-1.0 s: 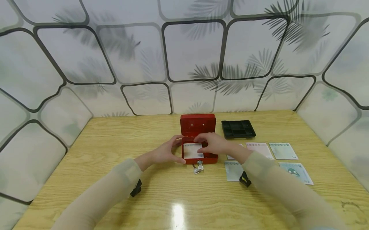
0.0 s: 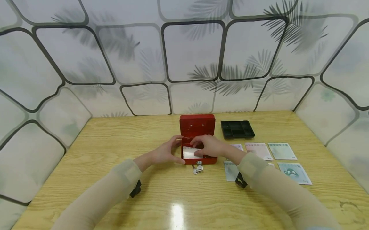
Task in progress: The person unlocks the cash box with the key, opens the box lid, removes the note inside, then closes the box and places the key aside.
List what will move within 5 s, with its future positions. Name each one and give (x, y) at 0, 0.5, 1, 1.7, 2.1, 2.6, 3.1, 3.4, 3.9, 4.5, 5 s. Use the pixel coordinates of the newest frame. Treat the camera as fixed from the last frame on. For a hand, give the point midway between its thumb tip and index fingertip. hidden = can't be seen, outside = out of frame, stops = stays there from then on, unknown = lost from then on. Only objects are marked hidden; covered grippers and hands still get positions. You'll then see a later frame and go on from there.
white and brown paper note: (192, 153) (193, 151) (193, 150) (215, 141) (233, 149) (252, 167) (249, 189) (245, 195) (243, 198) stops
right hand: (192, 150) (191, 148) (191, 145) (215, 133) (232, 141) (250, 156) (246, 177) (240, 184) (237, 189) (238, 187) (242, 156)

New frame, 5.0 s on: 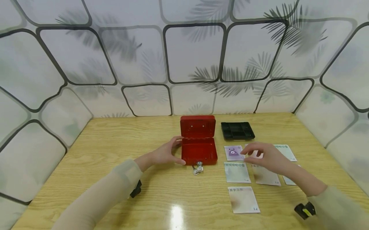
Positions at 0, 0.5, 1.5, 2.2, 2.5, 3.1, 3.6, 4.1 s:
black plastic coin tray: (238, 131) (238, 131) (238, 131) (235, 131) (236, 131) (240, 129) (236, 141) (213, 146)
right hand: (242, 157) (242, 135) (237, 132) (236, 132) (236, 132) (242, 131) (239, 143) (215, 148)

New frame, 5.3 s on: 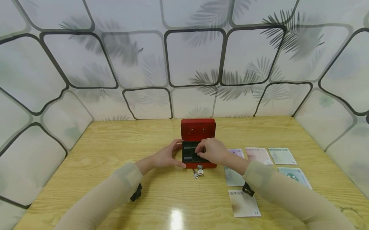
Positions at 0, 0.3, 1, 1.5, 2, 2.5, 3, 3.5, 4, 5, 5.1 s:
red metal cash box with hinged lid: (198, 135) (198, 135) (198, 135) (198, 135) (200, 137) (199, 136) (199, 137) (199, 143) (200, 151) stops
left hand: (185, 152) (185, 152) (185, 152) (178, 134) (184, 119) (185, 122) (185, 129) (185, 142) (186, 156) (186, 162) (186, 162)
right hand: (197, 154) (197, 154) (197, 153) (216, 130) (214, 120) (213, 122) (214, 128) (214, 141) (214, 154) (213, 160) (213, 160)

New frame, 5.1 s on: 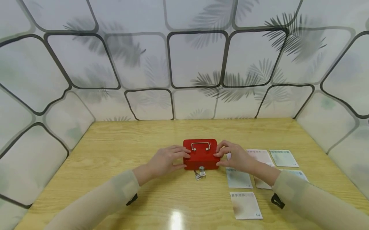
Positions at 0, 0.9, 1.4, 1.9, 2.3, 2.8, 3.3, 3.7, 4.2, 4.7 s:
left hand: (187, 163) (191, 152) (193, 148) stops
right hand: (215, 161) (215, 161) (215, 161) (208, 173) (201, 177) (201, 177) (201, 177) (202, 177) (203, 176) (202, 181)

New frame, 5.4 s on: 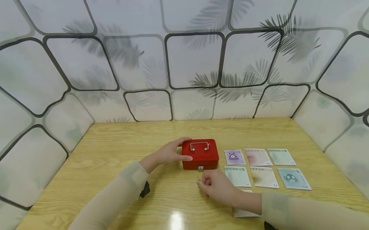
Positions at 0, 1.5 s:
bunch of small silver keys: (199, 182) (197, 190)

